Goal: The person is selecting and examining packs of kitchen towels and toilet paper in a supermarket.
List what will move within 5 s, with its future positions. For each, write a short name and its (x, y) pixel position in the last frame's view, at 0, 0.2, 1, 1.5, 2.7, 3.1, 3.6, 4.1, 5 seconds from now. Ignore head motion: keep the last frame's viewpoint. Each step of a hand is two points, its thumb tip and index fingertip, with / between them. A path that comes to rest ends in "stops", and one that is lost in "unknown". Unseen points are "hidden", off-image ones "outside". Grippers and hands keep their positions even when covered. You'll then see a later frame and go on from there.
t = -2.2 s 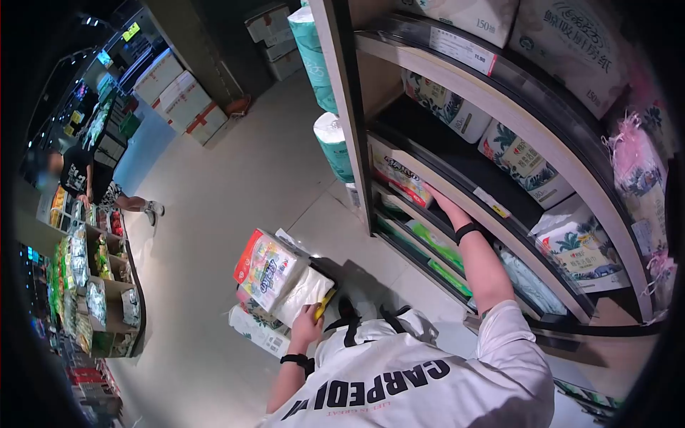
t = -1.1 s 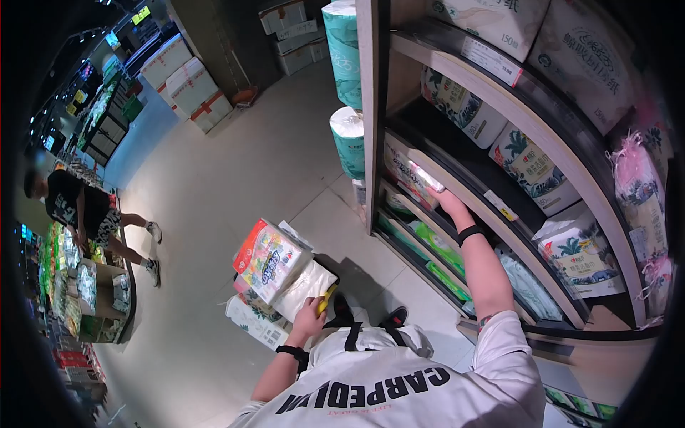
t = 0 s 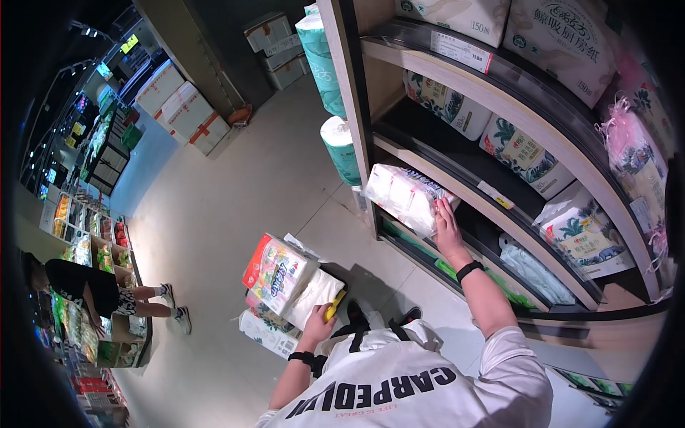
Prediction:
colorful kitchen towel pack with red band: (409, 198) (414, 196) (401, 288) (404, 292) (390, 327) (390, 325) (392, 322) (394, 323) (358, 323)
left hand: (337, 318)/(331, 305) (338, 316)/(331, 304) (340, 298)/(343, 266) (349, 284)/(358, 274) (359, 305)/(371, 297) (361, 303)/(372, 297) (366, 301)/(376, 295) (367, 299)/(376, 293) (353, 300)/(368, 285)
right hand: (436, 222)/(435, 210) (439, 227)/(444, 216) (481, 279)/(462, 263) (473, 278)/(448, 272) (455, 274)/(439, 254) (471, 274)/(456, 250) (469, 270)/(454, 255) (468, 269)/(451, 257) (436, 278)/(410, 271)

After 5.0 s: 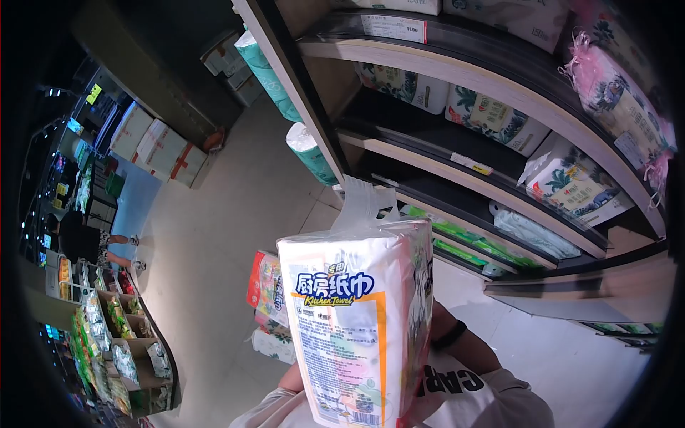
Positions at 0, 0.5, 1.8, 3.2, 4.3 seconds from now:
colorful kitchen towel pack with red band: (355, 321) (379, 284) (252, 302) (259, 314) (294, 331)
shopping cart with yellow handle: (274, 321) (274, 321) (274, 321) (283, 330) (310, 340)
left hand: (344, 300)/(359, 282) (306, 303)/(309, 269) (246, 341)/(238, 326) (310, 356)/(309, 349) (317, 361)/(306, 360)
right hand: (424, 262)/(397, 260) (449, 256)/(425, 252) (393, 264)/(388, 264) (263, 294)/(248, 276) (328, 327)/(326, 308)

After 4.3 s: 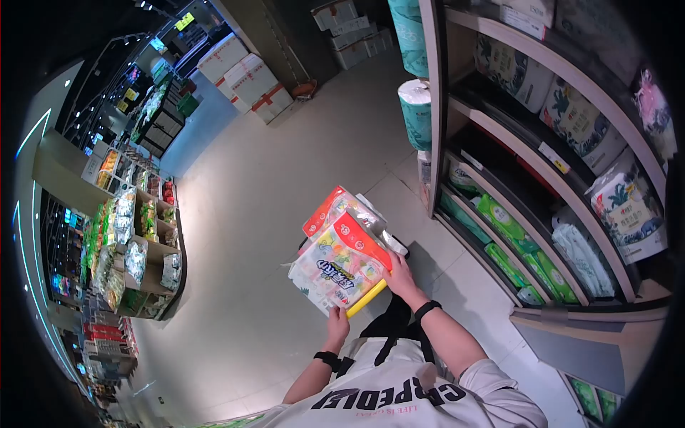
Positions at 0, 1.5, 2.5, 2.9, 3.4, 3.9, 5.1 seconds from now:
colorful kitchen towel pack with red band: (340, 267) (351, 314) (405, 327) (434, 348) (465, 388) outside hidden
shopping cart with yellow handle: (359, 276) (335, 318) (408, 351) (455, 375) (485, 411) outside hidden
left hand: (348, 307)/(336, 303) (309, 338)/(320, 330) (367, 295)/(376, 295) (406, 313)/(411, 312) (457, 360)/(460, 359) (492, 421)/(493, 418) unknown
right hand: (379, 272)/(384, 253) (325, 349)/(331, 349) (347, 320)/(364, 322) (383, 334)/(386, 337) (430, 373)/(430, 377) outside unknown

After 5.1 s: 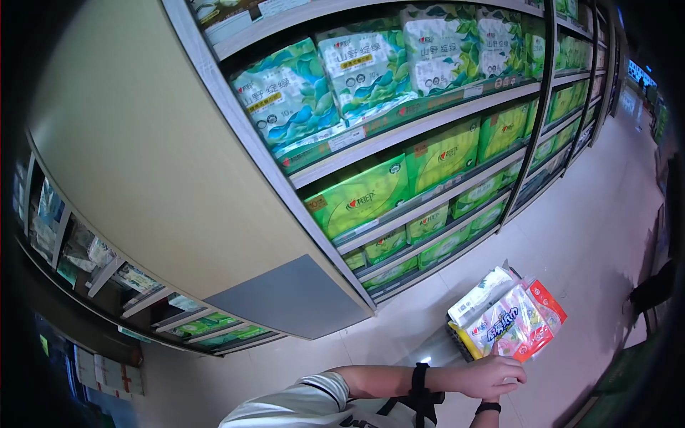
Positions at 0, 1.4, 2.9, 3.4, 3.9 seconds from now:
colorful kitchen towel pack with red band: (511, 325) (602, 196) (627, 148) (630, 141) (631, 137)
shopping cart with yellow handle: (498, 321) (599, 195) (625, 147) (628, 141) (629, 136)
left hand: (510, 390)/(520, 381) (636, 117)/(645, 115) (601, 161)/(595, 162) (601, 171)/(600, 176) (610, 127)/(609, 129)
right hand: (476, 364)/(498, 340) (596, 215)/(600, 204) (626, 159)/(626, 153) (630, 149)/(630, 145) (632, 144)/(632, 141)

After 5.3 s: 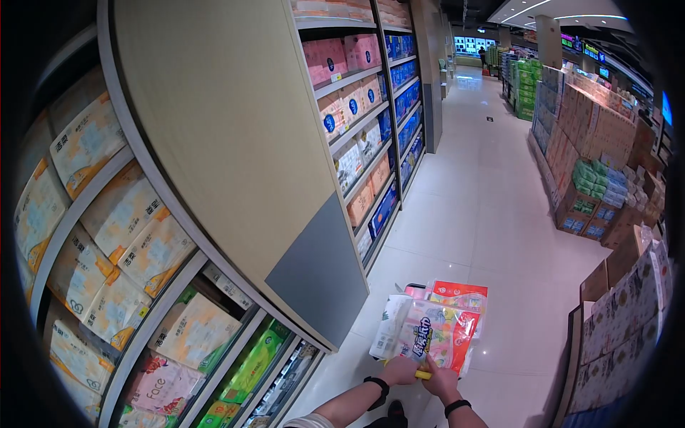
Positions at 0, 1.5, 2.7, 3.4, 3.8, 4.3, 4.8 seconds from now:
colorful kitchen towel pack with red band: (437, 335) (462, 170) (462, 126) (455, 115) (455, 107) (459, 99) (459, 99)
shopping cart with yellow handle: (430, 337) (456, 184) (459, 137) (453, 124) (453, 116) (457, 108) (456, 106)
left hand: (414, 378)/(413, 373) (464, 197)/(462, 190) (461, 148)/(460, 145) (457, 129)/(456, 128) (455, 122)/(454, 121) (454, 112)/(455, 110) (447, 108)/(445, 107)
right hand: (421, 379)/(429, 357) (467, 202)/(467, 191) (463, 148)/(464, 146) (459, 132)/(460, 131) (456, 123)/(458, 122) (457, 115)/(459, 114) (459, 108)/(461, 109)

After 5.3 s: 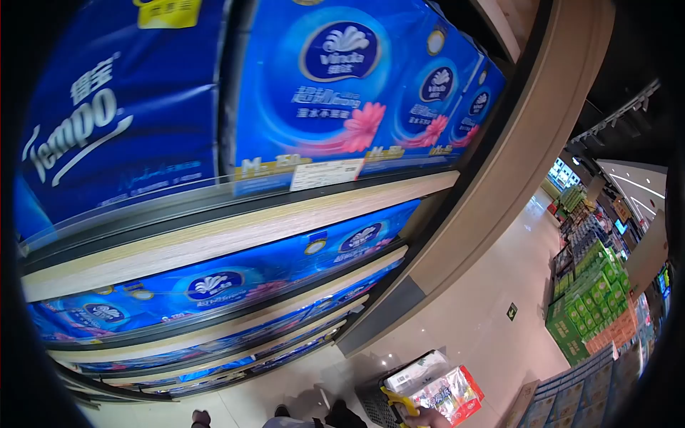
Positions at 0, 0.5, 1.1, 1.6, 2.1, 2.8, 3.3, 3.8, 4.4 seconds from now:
colorful kitchen towel pack with red band: (447, 397) (460, 388) stops
shopping cart with yellow handle: (412, 394) (446, 381) stops
blue Vinda tissue pack: (353, 240) (341, 238) (343, 237) (342, 284) (376, 344) (387, 305) (364, 343) (390, 386) (391, 394)
left hand: (216, 412)/(210, 412) (295, 367)/(291, 361) (338, 302)/(305, 279) (303, 334)/(305, 318) (382, 398)/(360, 350) (391, 396)/(375, 371) (322, 356)/(322, 343) (358, 366)/(347, 348) (358, 376)/(350, 355)
right hand: (404, 414)/(409, 403) (401, 214)/(406, 196) (411, 233)/(414, 228) (428, 287)/(407, 277) (426, 329)/(400, 321) (462, 350)/(415, 333) (431, 401)/(397, 366) (431, 378)/(395, 338) (415, 366)/(393, 338)

